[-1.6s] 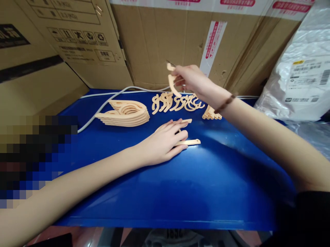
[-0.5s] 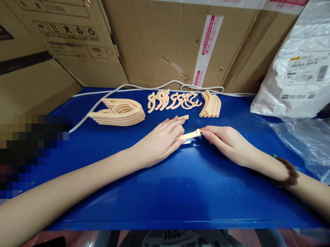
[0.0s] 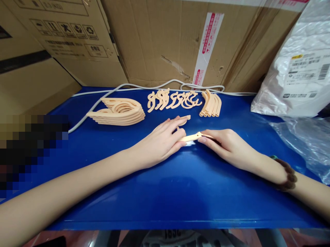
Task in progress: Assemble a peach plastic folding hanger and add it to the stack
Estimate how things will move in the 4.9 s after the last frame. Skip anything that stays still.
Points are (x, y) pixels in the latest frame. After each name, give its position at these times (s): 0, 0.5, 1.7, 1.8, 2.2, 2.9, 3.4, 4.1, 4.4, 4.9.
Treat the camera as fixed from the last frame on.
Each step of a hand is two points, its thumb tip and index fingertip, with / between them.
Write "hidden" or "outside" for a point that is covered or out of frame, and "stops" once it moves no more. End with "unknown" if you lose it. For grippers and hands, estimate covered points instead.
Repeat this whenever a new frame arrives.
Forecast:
peach plastic folding hanger body: (177, 132) (178, 133) (179, 136) (179, 136) (179, 136) (180, 137) (181, 139) (181, 142) (181, 142) (179, 142)
peach plastic hanger hook: (207, 136) (205, 137) (207, 142) (208, 142) (208, 142) (208, 145) (209, 148) (209, 153) (208, 154) (205, 155)
left hand: (185, 144)/(182, 141) (185, 144)/(182, 143) (185, 146)/(183, 147) (185, 146)/(183, 147) (185, 146)/(183, 147) (185, 148)/(183, 149) (186, 151)/(184, 151) (186, 156)/(183, 155) (186, 156)/(186, 152) (190, 158)/(186, 152)
right hand: (200, 140)/(196, 142) (200, 141)/(199, 132) (200, 145)/(210, 144) (199, 145)/(210, 144) (199, 145)/(211, 144) (199, 149)/(212, 148) (198, 152)/(211, 151) (198, 159)/(211, 155) (198, 159)/(211, 157) (195, 161)/(205, 154)

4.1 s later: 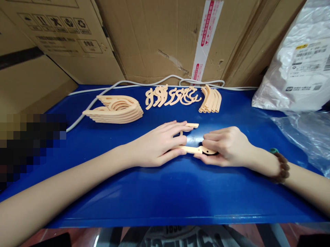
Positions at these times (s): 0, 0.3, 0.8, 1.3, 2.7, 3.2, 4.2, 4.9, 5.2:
peach plastic folding hanger body: (180, 139) (180, 139) (177, 139) (174, 143) (177, 132) stops
peach plastic hanger hook: (208, 150) (208, 150) (204, 152) (198, 156) (207, 135) (207, 137) (209, 132) (208, 134) (207, 135)
left hand: (185, 153)/(182, 152) (185, 153)/(184, 149) (189, 155)/(185, 149) (192, 159)/(186, 159) (186, 143)/(178, 143) (187, 145)/(180, 146) (186, 142)/(179, 143) stops
right hand: (197, 156)/(211, 152) (197, 155)/(211, 153) (194, 157)/(204, 151) (191, 164)/(194, 151) (200, 138)/(207, 142) (201, 141)/(210, 146) (198, 142)/(208, 138) (198, 138)/(203, 143) (199, 139)/(204, 140)

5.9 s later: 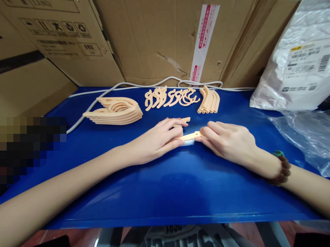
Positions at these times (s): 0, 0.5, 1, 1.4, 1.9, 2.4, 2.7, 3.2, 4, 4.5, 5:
peach plastic folding hanger body: (176, 132) (177, 133) (177, 134) (177, 133) (176, 132) (177, 133) (177, 134) (178, 134) (178, 136) (179, 141) (179, 141)
peach plastic hanger hook: (204, 136) (204, 137) (207, 137) (207, 134) (207, 134) (206, 135) (205, 136) (205, 137) (207, 142) (212, 151) (204, 140)
left hand: (185, 142)/(180, 145) (183, 142)/(179, 146) (185, 145)/(179, 146) (185, 143)/(178, 146) (183, 141)/(178, 146) (184, 143)/(178, 146) (185, 143)/(178, 146) (184, 143)/(178, 149) (184, 146)/(178, 148) (182, 144)/(181, 141) (182, 140)/(183, 125)
right hand: (198, 138)/(206, 138) (198, 140)/(205, 138) (196, 138)/(205, 144) (196, 139)/(208, 142) (197, 138)/(205, 143) (198, 139)/(206, 142) (198, 139)/(206, 139) (198, 141)/(209, 139) (197, 144)/(207, 145) (200, 160)/(212, 157) (195, 182)/(202, 159)

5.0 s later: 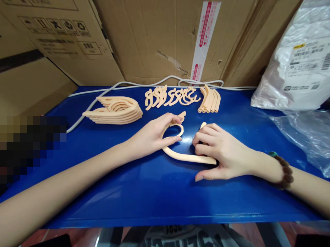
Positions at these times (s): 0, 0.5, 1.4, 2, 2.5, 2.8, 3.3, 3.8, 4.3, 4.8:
peach plastic folding hanger body: (179, 141) (176, 136) (176, 139) (175, 138) (177, 139) (179, 143) (189, 140) (187, 135) (187, 132) (182, 111)
peach plastic hanger hook: (204, 139) (195, 134) (190, 145) (185, 141) (185, 139) (186, 141) (191, 133) (183, 126) (184, 123) (178, 103)
left hand: (183, 139)/(184, 125) (178, 134)/(182, 124) (181, 142)/(184, 120) (182, 144)/(187, 124) (171, 135)/(186, 127) (168, 134)/(185, 129) (178, 148)/(186, 131) (183, 151)/(184, 120) (184, 150)/(185, 117) (175, 128)/(176, 92)
right hand: (196, 182)/(202, 159) (194, 156)/(195, 138) (195, 155)/(188, 148) (195, 147)/(188, 144) (201, 139)/(189, 137) (202, 138)/(189, 136) (194, 151)/(190, 134) (199, 133)/(199, 127) (200, 132)/(202, 139) (212, 114)/(204, 129)

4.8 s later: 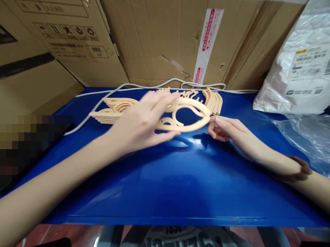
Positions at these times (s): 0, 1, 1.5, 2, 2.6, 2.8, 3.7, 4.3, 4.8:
peach plastic folding hanger body: (185, 114) (116, 103) (116, 103) (117, 103) (117, 103) (117, 103) (120, 103) stops
peach plastic hanger hook: (180, 106) (115, 99) (115, 99) (116, 99) (116, 99) (116, 99) (116, 99) (118, 100) (119, 100)
left hand: (177, 130)/(179, 96) (111, 111)/(114, 89) (115, 112)/(116, 91) (116, 111)/(117, 92) (114, 112)/(116, 94) (115, 112)/(116, 94) (109, 89)/(110, 73) (139, 128)/(142, 84) (106, 119)/(116, 87)
right hand: (214, 117)/(205, 131) (197, 146)/(191, 135) stops

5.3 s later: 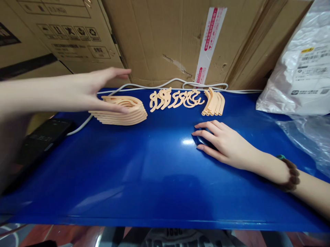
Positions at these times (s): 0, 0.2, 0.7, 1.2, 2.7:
curved peach plastic hanger arm: (222, 103) (222, 103) (222, 103) (222, 103) (230, 107)
left hand: (130, 108)/(131, 72) (175, 122)/(175, 100) (187, 133)/(186, 118) (187, 134)/(185, 119) unknown
right hand: (200, 148)/(193, 137) (200, 146)/(194, 136) (205, 139)/(201, 133) (204, 140)/(200, 133) (223, 112)/(233, 112)

